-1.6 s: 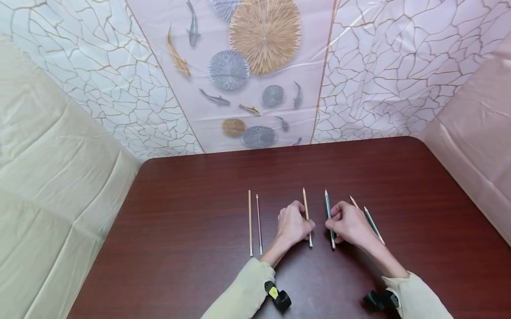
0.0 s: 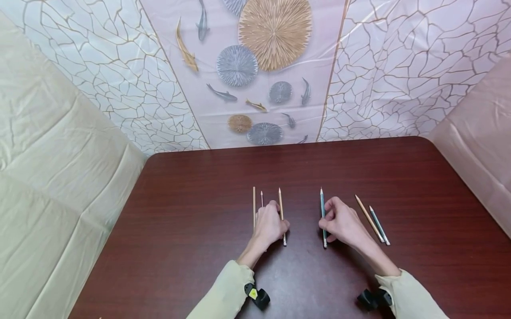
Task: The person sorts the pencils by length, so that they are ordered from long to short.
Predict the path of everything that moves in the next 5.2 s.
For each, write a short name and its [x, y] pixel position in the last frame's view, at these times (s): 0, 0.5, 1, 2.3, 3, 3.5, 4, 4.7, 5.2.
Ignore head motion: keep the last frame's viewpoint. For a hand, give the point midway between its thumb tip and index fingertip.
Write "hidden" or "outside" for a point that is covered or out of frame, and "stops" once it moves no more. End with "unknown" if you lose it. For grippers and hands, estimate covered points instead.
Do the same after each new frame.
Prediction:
yellow pencil: [283, 216] [277, 218] [275, 218] [275, 222] stops
long teal pencil: [323, 217] [323, 217] [321, 218] [316, 219] [300, 221] [292, 221] [285, 221] stops
left hand: [286, 216] [281, 218] [279, 220] stops
right hand: [328, 216] [327, 216] [325, 216] [321, 217] [306, 219] [298, 220] [291, 220] stops

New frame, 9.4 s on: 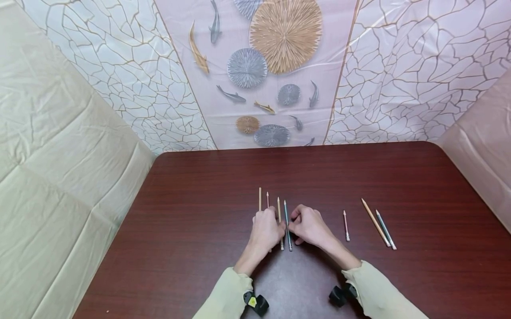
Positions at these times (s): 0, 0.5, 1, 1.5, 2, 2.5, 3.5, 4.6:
left hand: [285, 220] [287, 222] [296, 223] [304, 229] [310, 227] [317, 225] [329, 224] [340, 226]
right hand: [294, 221] [301, 222] [306, 225] [311, 227] [320, 228] [329, 228] [339, 227] [351, 226]

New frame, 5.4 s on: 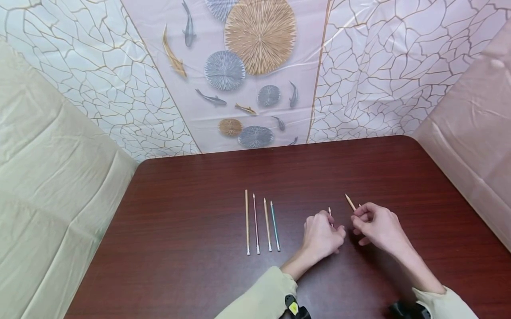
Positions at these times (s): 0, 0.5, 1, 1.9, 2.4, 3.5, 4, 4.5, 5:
left hand: [342, 223] [354, 223] [363, 222] [366, 217] stops
right hand: [356, 218] [370, 217] [377, 219] [383, 217] [382, 219] stops

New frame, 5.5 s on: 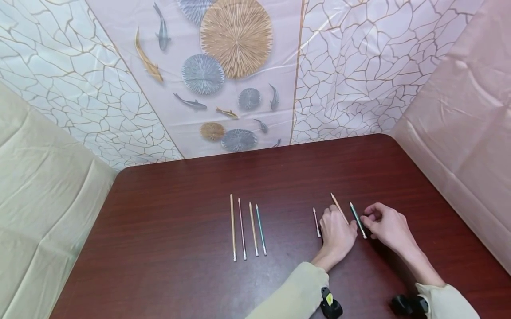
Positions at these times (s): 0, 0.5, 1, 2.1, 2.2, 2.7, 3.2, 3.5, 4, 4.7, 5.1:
yellow pencil: [343, 215] [344, 215] [344, 214] [338, 216] [336, 216] [327, 214] [316, 216] [307, 216] [295, 217] [280, 219] [276, 221]
short teal pencil: [358, 220] [357, 220] [355, 220] [360, 222] [360, 222] [352, 220] [338, 218] [330, 218] [316, 218] [303, 219] [301, 220]
left hand: [350, 215] [349, 217] [350, 213] [341, 210] [339, 210] [331, 209] [319, 211] [310, 211] [300, 213] [284, 218] [281, 219]
right hand: [367, 215] [363, 215] [360, 214] [362, 217] [362, 217] [354, 216] [342, 214] [333, 213] [320, 213] [307, 214] [305, 215]

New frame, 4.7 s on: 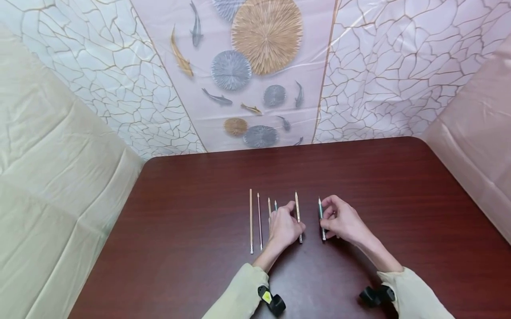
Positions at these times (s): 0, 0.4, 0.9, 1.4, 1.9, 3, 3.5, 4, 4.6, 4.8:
yellow pencil: [299, 217] [294, 219] [291, 221] [291, 225] stops
short teal pencil: [322, 219] [321, 219] [318, 219] [316, 219] [317, 220] [306, 227] [302, 229] stops
left hand: [303, 216] [299, 217] [296, 222] [296, 228] stops
right hand: [326, 214] [325, 215] [322, 215] [320, 216] [320, 216] [311, 225] [308, 227] stops

